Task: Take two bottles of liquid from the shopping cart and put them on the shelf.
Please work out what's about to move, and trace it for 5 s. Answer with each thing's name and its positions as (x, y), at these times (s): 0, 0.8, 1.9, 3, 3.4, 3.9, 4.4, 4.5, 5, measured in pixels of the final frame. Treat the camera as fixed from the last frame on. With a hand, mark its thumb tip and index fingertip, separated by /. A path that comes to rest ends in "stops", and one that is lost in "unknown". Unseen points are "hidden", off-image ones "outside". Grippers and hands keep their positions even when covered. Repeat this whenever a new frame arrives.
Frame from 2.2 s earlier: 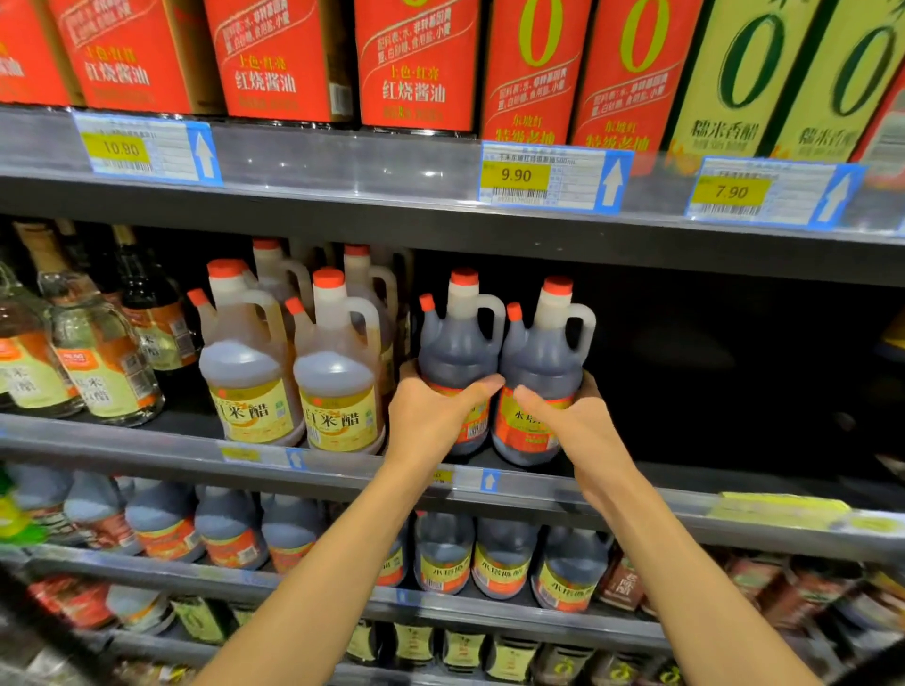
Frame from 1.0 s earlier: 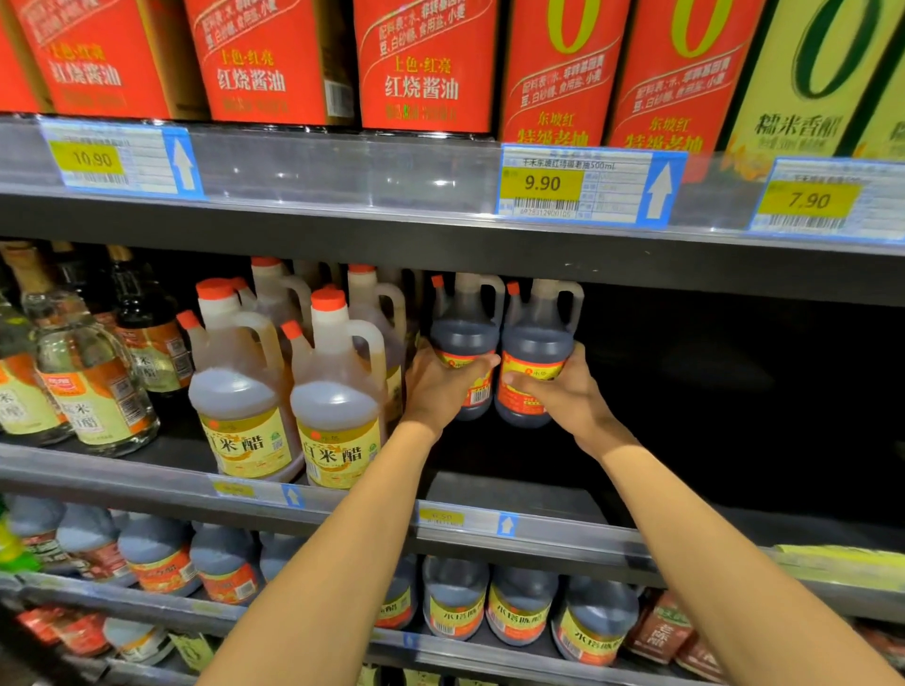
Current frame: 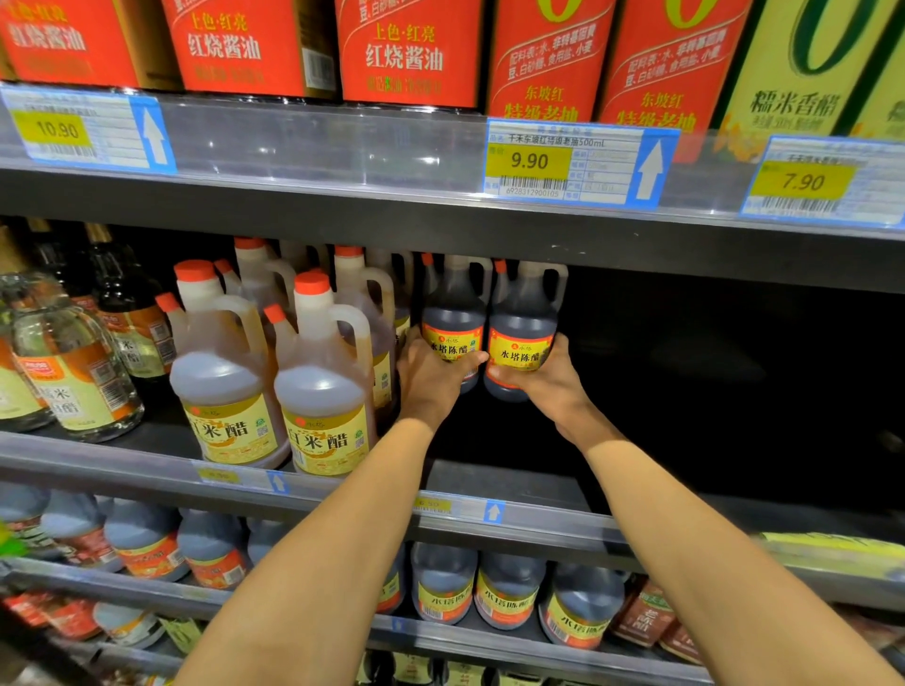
left hand: (485, 353)/(428, 330) (478, 352)/(428, 331) (480, 352)/(429, 332) (477, 413)/(444, 378) (421, 530)/(405, 442) outside outside outside outside
right hand: (484, 371)/(533, 338) (496, 373)/(537, 339) (494, 373)/(535, 338) (521, 407)/(542, 371) (494, 483)/(541, 430) outside/(209, 611) outside outside outside

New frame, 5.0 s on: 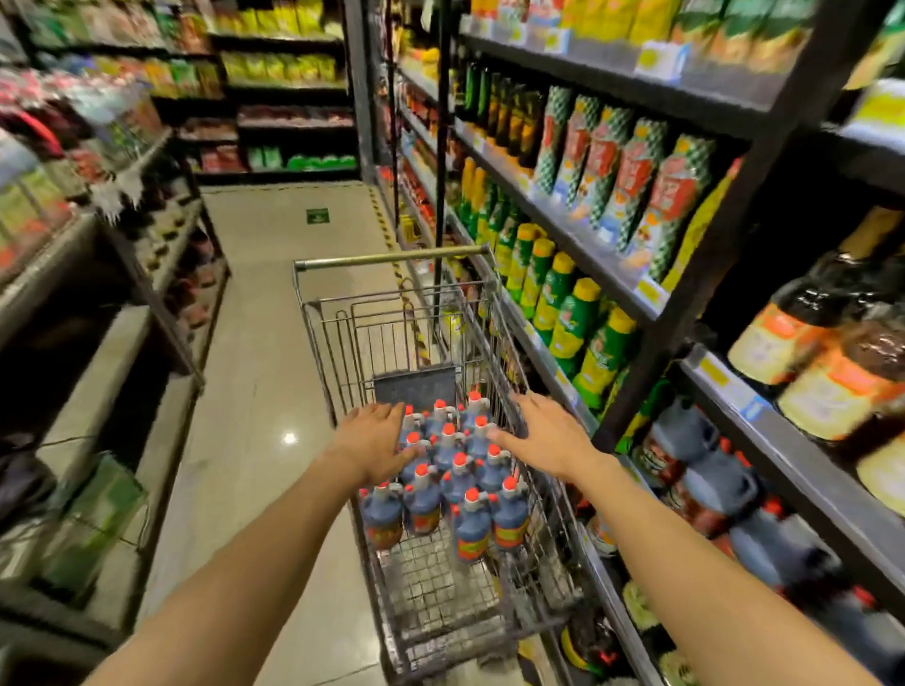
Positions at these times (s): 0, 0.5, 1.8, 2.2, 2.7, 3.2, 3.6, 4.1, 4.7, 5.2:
dark vinegar jug with red cap: (472, 526) (472, 526) (437, 544) (436, 548) (437, 550) (439, 542) (448, 532) (477, 494) outside outside
dark vinegar jug with red cap: (511, 515) (511, 515) (473, 532) (480, 535) (480, 530) (482, 529) (498, 518) (556, 509) outside hidden
left hand: (425, 442)/(400, 398) (463, 459)/(443, 435) (445, 538)/(440, 519) (454, 552)/(433, 533) (459, 558)/(437, 538) (454, 532)/(445, 525) (458, 517)/(454, 504) (487, 480)/(492, 459) outside unknown
right hand: (487, 430)/(511, 394) (497, 449)/(503, 428) (470, 528)/(475, 515) (473, 547)/(476, 518) (466, 544)/(471, 520) (468, 534)/(474, 511) (482, 509)/(490, 489) (532, 497)/(547, 457) outside unknown

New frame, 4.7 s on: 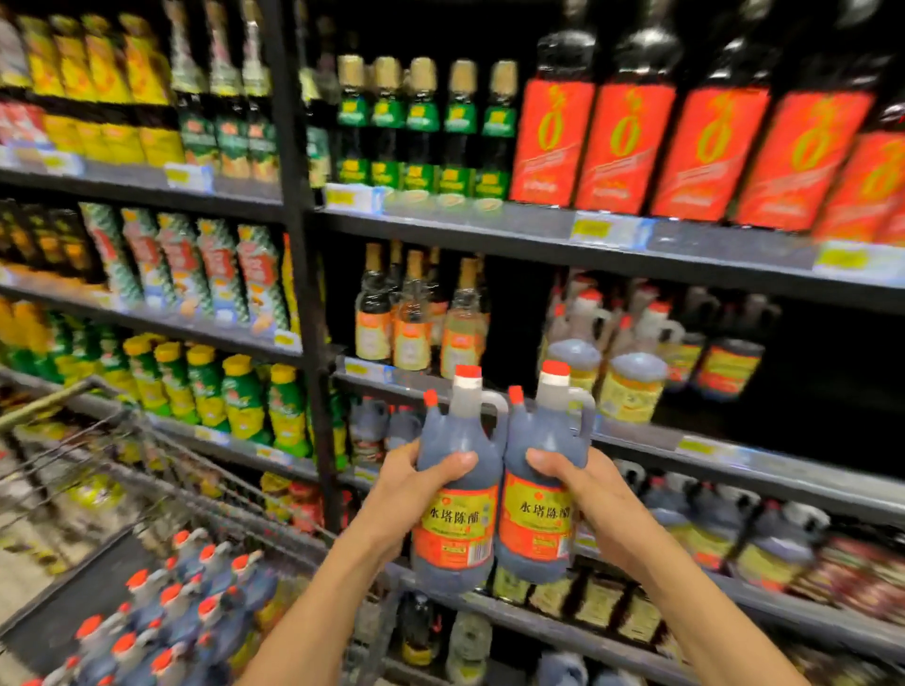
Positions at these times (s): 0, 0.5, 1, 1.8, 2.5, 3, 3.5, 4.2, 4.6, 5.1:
dark vinegar jug with red cap: (458, 484) (730, 450) (777, 402) (759, 369) (750, 370) (745, 368) (733, 360) (713, 356) stops
dark vinegar jug with red cap: (542, 477) (819, 460) (848, 414) (818, 382) (800, 381) (802, 378) (787, 372) (767, 368) stops
left hand: (480, 461)/(469, 450) (709, 425)/(694, 430) (749, 373)/(738, 391) (743, 352)/(722, 350) (742, 369)/(707, 352) (743, 375)/(691, 362) (735, 367)/(686, 357) (711, 359)/(666, 349) stops
right hand: (527, 457)/(522, 438) (773, 434)/(761, 422) (808, 383)/(784, 396) (788, 367)/(785, 362) (774, 372)/(774, 361) (775, 381)/(776, 375) (761, 372)/(762, 367) (745, 369)/(761, 365) stops

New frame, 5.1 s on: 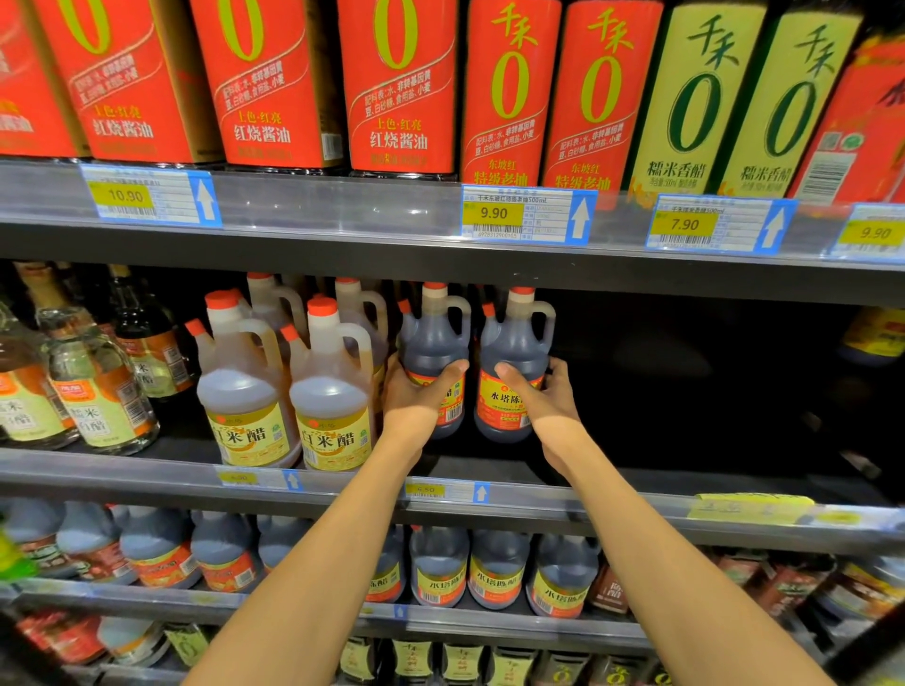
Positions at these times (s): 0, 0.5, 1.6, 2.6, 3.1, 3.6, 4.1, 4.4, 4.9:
dark vinegar jug with red cap: (434, 362) (434, 364) (434, 366) (399, 391) stops
dark vinegar jug with red cap: (511, 368) (509, 369) (510, 372) (481, 391) stops
left hand: (459, 359)/(416, 349) (461, 361)/(416, 350) (452, 398)/(422, 405) outside outside outside outside outside outside
right hand: (494, 367)/(526, 359) (494, 367)/(527, 360) (509, 389)/(542, 366) outside/(112, 579) outside outside outside outside outside

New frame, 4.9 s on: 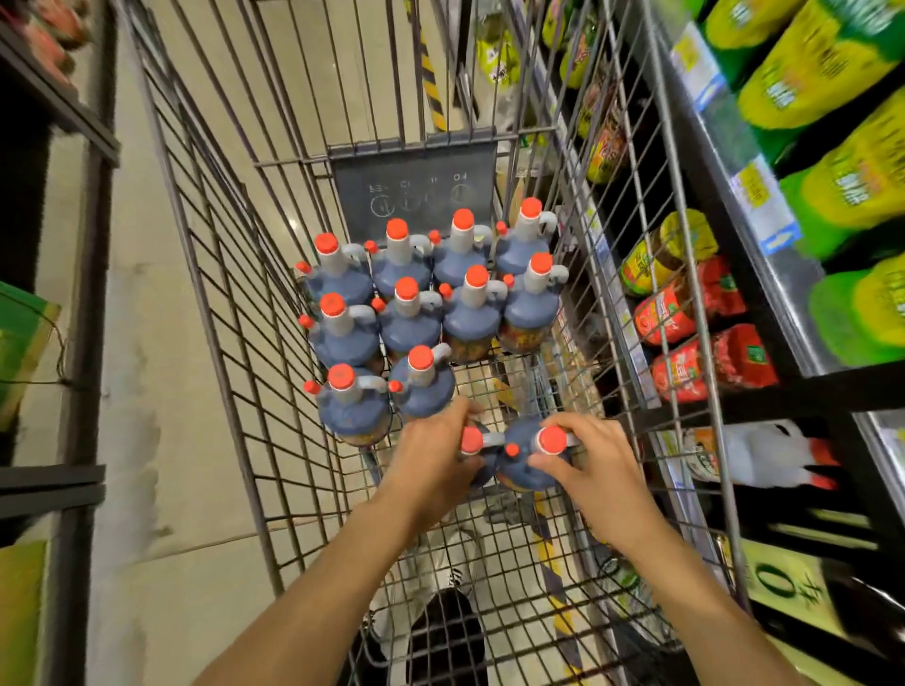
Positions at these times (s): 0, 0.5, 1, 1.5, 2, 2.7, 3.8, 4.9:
dark vinegar jug with red cap: (467, 453) (463, 451) (461, 449) (472, 443) (525, 623) hidden hidden hidden
dark vinegar jug with red cap: (534, 453) (536, 446) (531, 438) (561, 443) outside hidden hidden hidden
left hand: (483, 460)/(475, 416) (485, 481)/(458, 428) (477, 450)/(466, 431) (496, 439)/(479, 406) unknown
right hand: (531, 463)/(539, 435) (517, 475)/(539, 412) (516, 461)/(536, 422) (545, 455)/(578, 400) unknown

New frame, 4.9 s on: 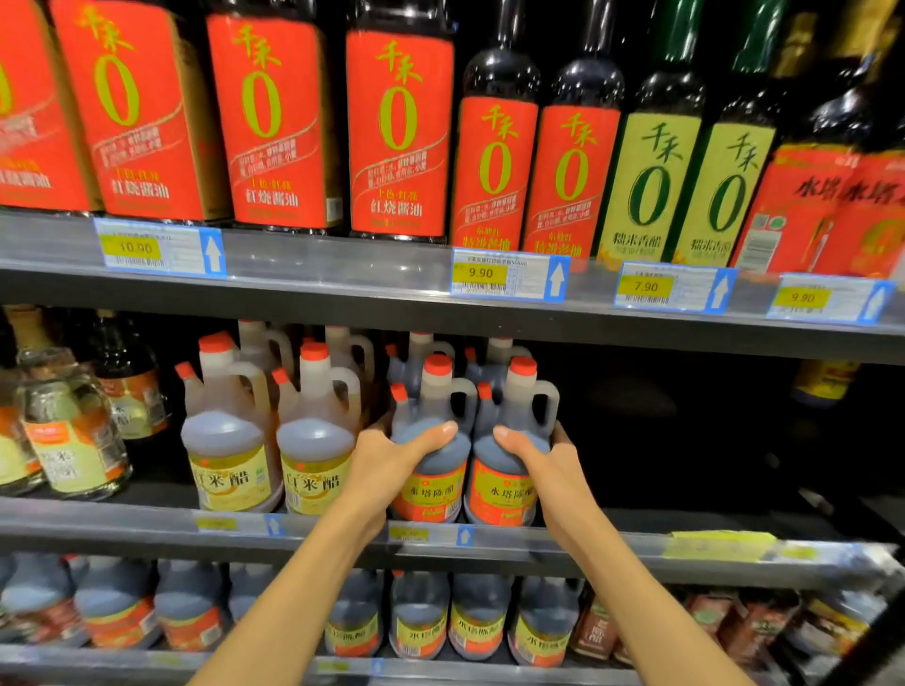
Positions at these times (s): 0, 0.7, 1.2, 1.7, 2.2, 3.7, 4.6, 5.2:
dark vinegar jug with red cap: (430, 450) (429, 443) (423, 440) (422, 440) (414, 440) (414, 436) (356, 494) hidden
dark vinegar jug with red cap: (509, 451) (509, 447) (510, 446) (507, 444) (503, 444) (505, 443) (460, 509) hidden
left hand: (455, 423)/(418, 441) (472, 463)/(406, 444) (455, 471)/(405, 449) (464, 477)/(401, 453) (450, 478)/(398, 450) (453, 486)/(394, 456) outside/(45, 612) unknown
right hand: (489, 434)/(514, 416) (497, 455)/(514, 438) (485, 465)/(515, 441) (470, 479)/(520, 448) (477, 487)/(512, 443) (475, 497)/(516, 456) outside/(325, 591) outside

